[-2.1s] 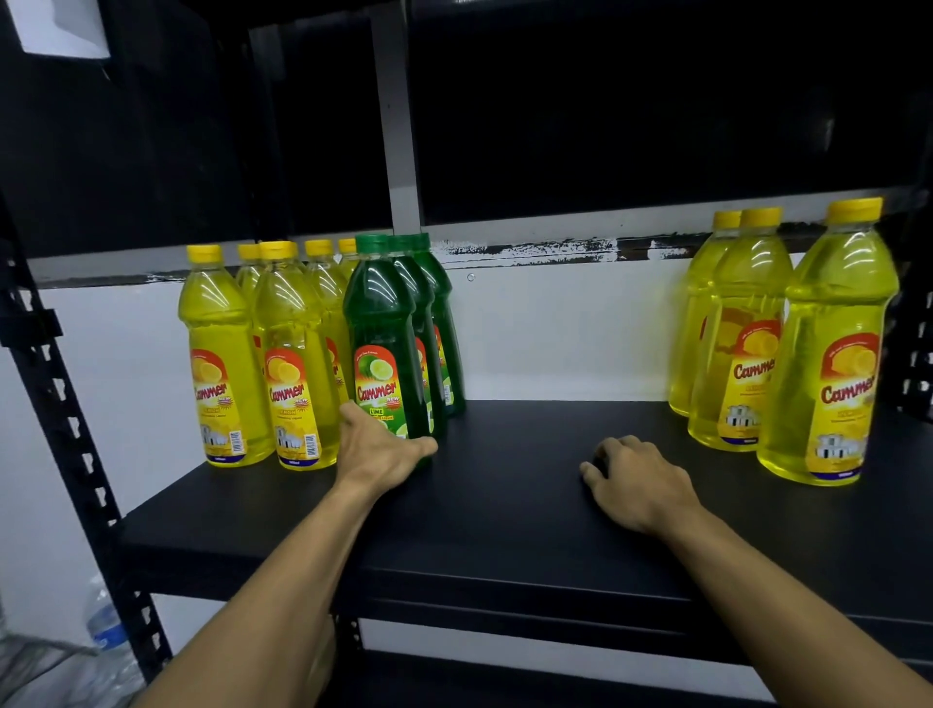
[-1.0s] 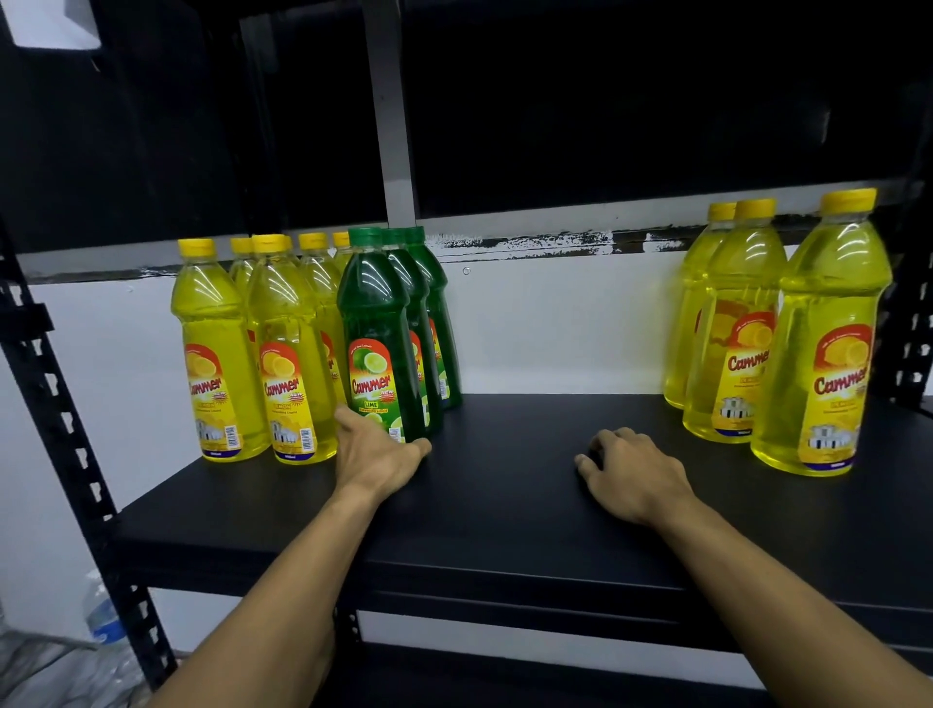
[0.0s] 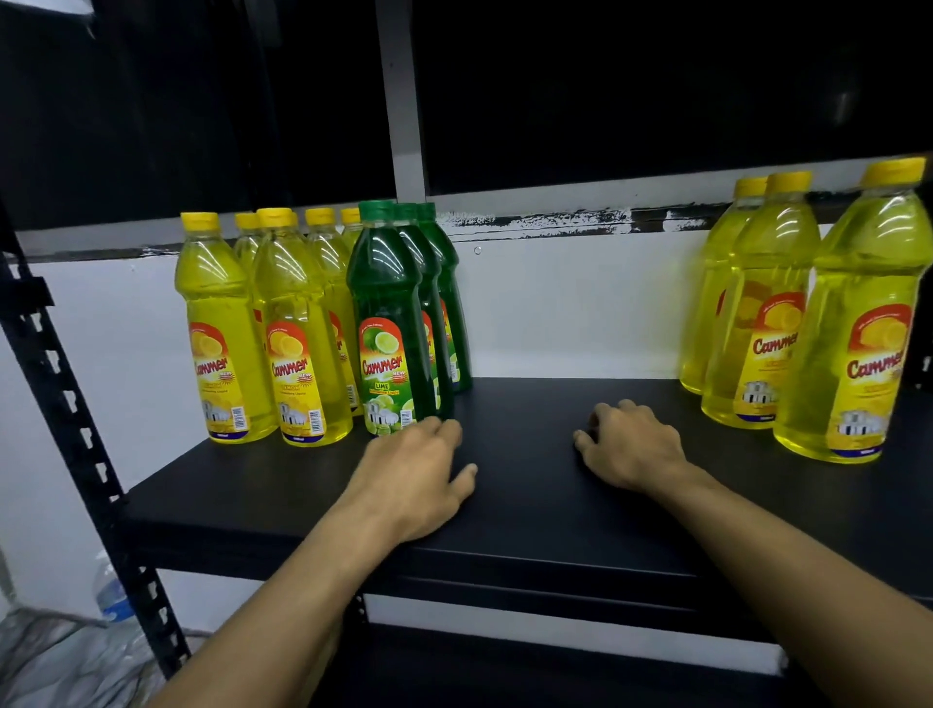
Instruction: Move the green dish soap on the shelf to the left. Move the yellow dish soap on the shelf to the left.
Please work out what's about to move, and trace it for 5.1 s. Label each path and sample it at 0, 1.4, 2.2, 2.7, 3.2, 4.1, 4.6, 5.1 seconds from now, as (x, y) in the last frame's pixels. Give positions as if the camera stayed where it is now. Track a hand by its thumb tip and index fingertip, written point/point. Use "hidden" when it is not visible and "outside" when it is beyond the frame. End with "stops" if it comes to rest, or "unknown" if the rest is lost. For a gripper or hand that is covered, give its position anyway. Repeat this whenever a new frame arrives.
yellow dish soap bottle: (857, 314) (857, 314) (857, 314) (857, 314) (857, 314) (787, 345) (592, 351) (582, 350)
left hand: (483, 455)/(460, 433) (472, 387)/(466, 390) (542, 402)/(528, 394) (540, 447)/(525, 437) (546, 454)/(534, 432) (517, 459)/(509, 435) (493, 450)/(498, 434) (488, 416)/(487, 430)
right hand: (575, 426)/(594, 419) (585, 421)/(605, 410) (585, 421)/(607, 413) (600, 431)/(612, 430) (802, 389)/(928, 334) (709, 437)/(780, 420) (539, 441)/(620, 393) (601, 402)/(619, 375)

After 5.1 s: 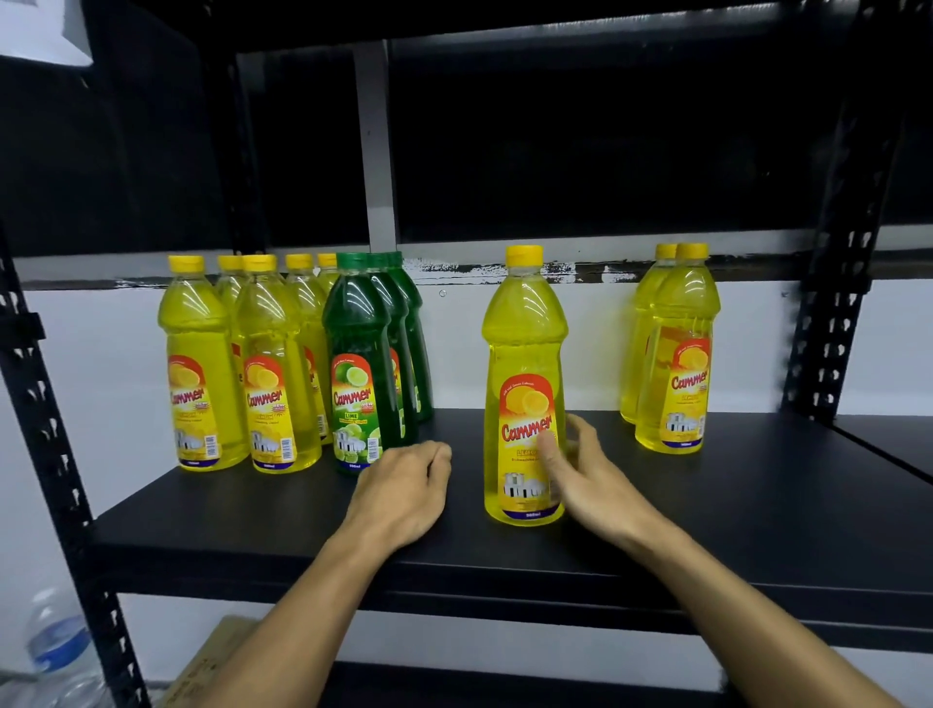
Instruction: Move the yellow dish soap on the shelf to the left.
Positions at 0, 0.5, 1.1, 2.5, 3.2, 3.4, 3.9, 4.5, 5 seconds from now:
yellow dish soap bottle: (525, 385) (526, 378) (491, 353) (481, 332) (496, 331) stops
yellow dish soap bottle: (681, 350) (681, 350) (681, 350) (681, 350) (681, 350) (681, 350) (678, 348) (661, 364) (554, 384)
left hand: (446, 443)/(445, 455) (587, 477)/(475, 428) (528, 438)/(455, 404) (497, 401)/(443, 379) (497, 458)/(463, 429) (478, 476)/(458, 454) stops
right hand: (538, 429)/(559, 407) (594, 464)/(603, 445) (577, 466)/(587, 453) (575, 463)/(585, 445) (575, 466)/(588, 455) (579, 468)/(590, 464) (636, 391)/(719, 363) (613, 424)/(692, 402) (502, 454)/(582, 420)

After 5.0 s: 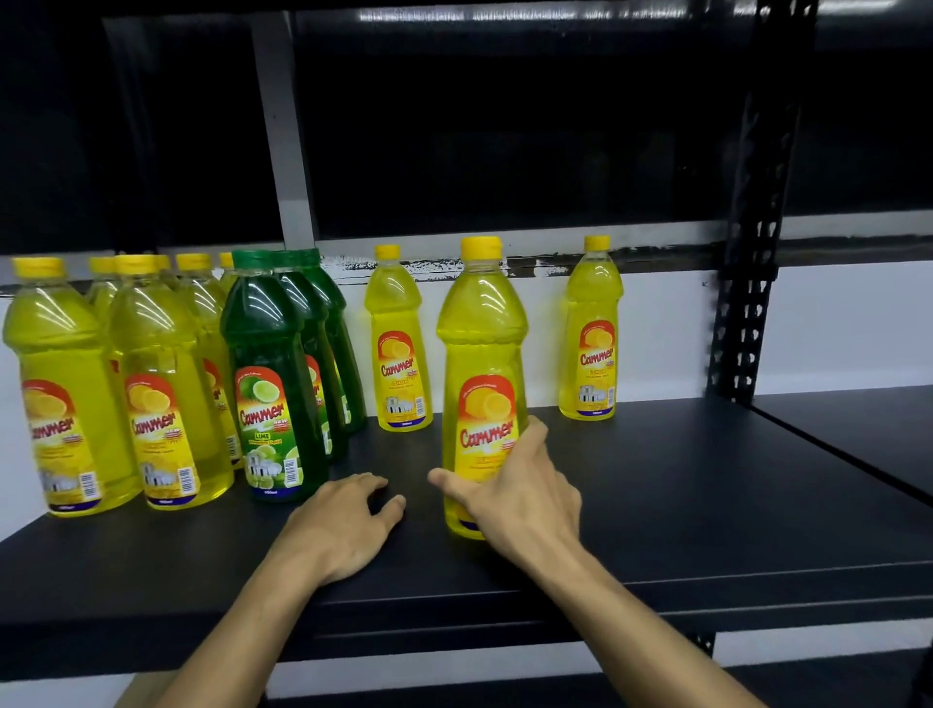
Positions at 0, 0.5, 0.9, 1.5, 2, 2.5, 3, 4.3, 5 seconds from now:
yellow dish soap bottle: (484, 387) (472, 390) (473, 390) (439, 382) (385, 358) (385, 354) (385, 354) (374, 355) (374, 355)
yellow dish soap bottle: (592, 330) (592, 330) (592, 330) (592, 330) (592, 330) (592, 330) (592, 330) (583, 330) (560, 353)
left hand: (405, 490)/(389, 470) (402, 492)/(386, 471) (390, 448)/(393, 443) (494, 463)/(401, 430) (429, 424)/(362, 401) (429, 414)/(361, 393) (436, 419)/(351, 399) (397, 491)/(381, 469) (397, 494)/(379, 477)
right hand: (432, 468)/(516, 423) (484, 433)/(501, 416) (543, 423)/(550, 443) (534, 479)/(545, 453) (534, 476)/(544, 452) (533, 475)/(543, 450) (532, 474)/(543, 451) (556, 384)/(619, 367) (524, 419)/(583, 399)

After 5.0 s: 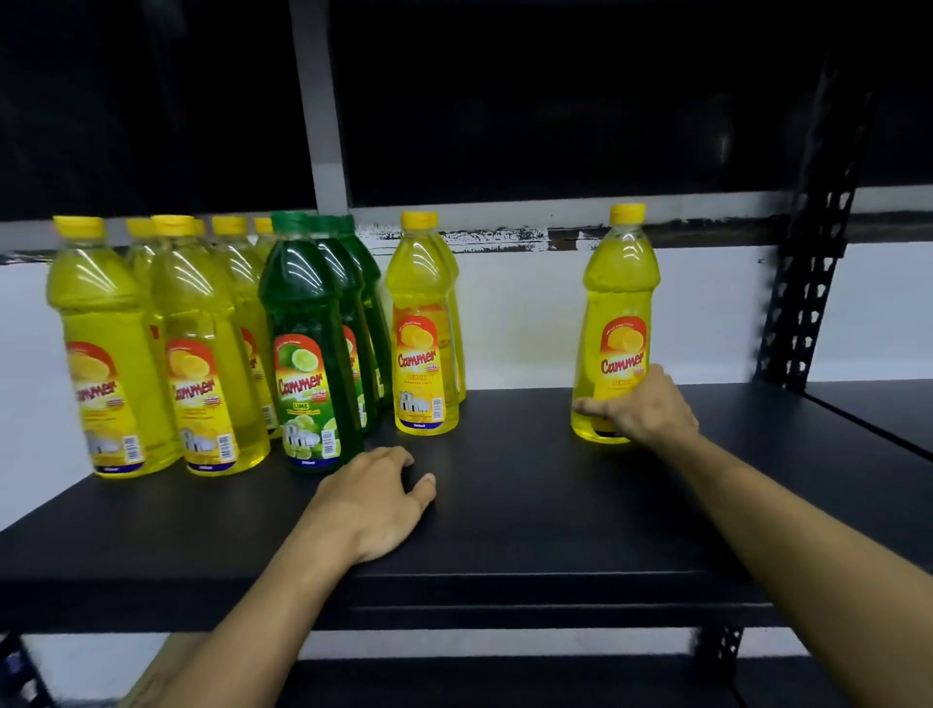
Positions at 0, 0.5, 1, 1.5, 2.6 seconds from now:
yellow dish soap bottle: (617, 326) (512, 360) (456, 365) (455, 359) (408, 345)
left hand: (435, 469)/(415, 452) (368, 482)/(396, 469) (362, 466)/(383, 449) (518, 447)/(411, 420) (457, 419)/(382, 390)
right hand: (566, 397)/(626, 379) (458, 457)/(540, 426) (415, 473)/(482, 419) (557, 454)/(553, 436) (555, 459)/(552, 437)

